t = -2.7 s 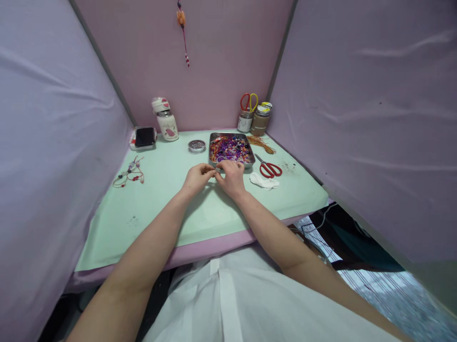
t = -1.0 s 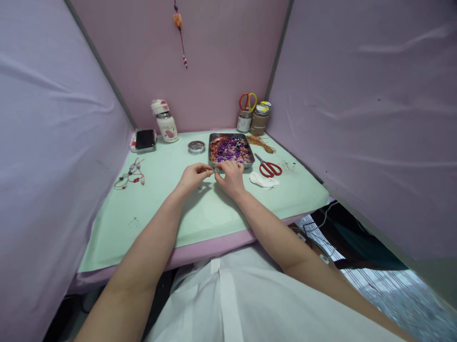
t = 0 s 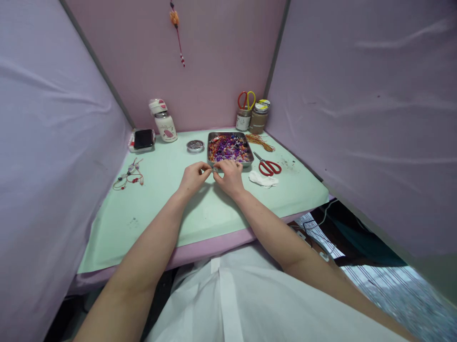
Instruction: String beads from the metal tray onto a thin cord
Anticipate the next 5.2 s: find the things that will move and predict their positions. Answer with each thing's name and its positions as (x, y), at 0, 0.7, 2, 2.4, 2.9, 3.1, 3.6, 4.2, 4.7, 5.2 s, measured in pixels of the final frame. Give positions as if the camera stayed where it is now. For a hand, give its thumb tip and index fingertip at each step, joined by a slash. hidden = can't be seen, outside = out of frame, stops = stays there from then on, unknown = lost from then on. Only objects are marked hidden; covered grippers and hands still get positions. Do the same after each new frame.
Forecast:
left hand: (210, 170)/(212, 171) (213, 168)/(214, 171) (214, 168)/(212, 170) (214, 165)/(212, 171) (213, 168)/(210, 169) (212, 168)/(209, 170) (210, 170)/(208, 165) stops

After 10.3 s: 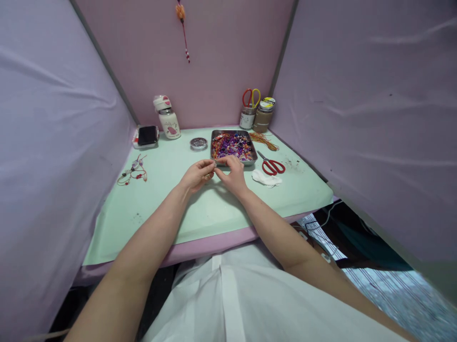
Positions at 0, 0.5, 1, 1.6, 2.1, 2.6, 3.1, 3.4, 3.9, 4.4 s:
right hand: (216, 168)/(217, 164) (217, 165)/(216, 164) (216, 167)/(213, 166) (214, 172)/(214, 167) (221, 161)/(221, 163) (217, 166)/(218, 166) (222, 161)/(224, 163) (224, 160)/(225, 161) (221, 162)/(221, 163) (218, 166)/(219, 167)

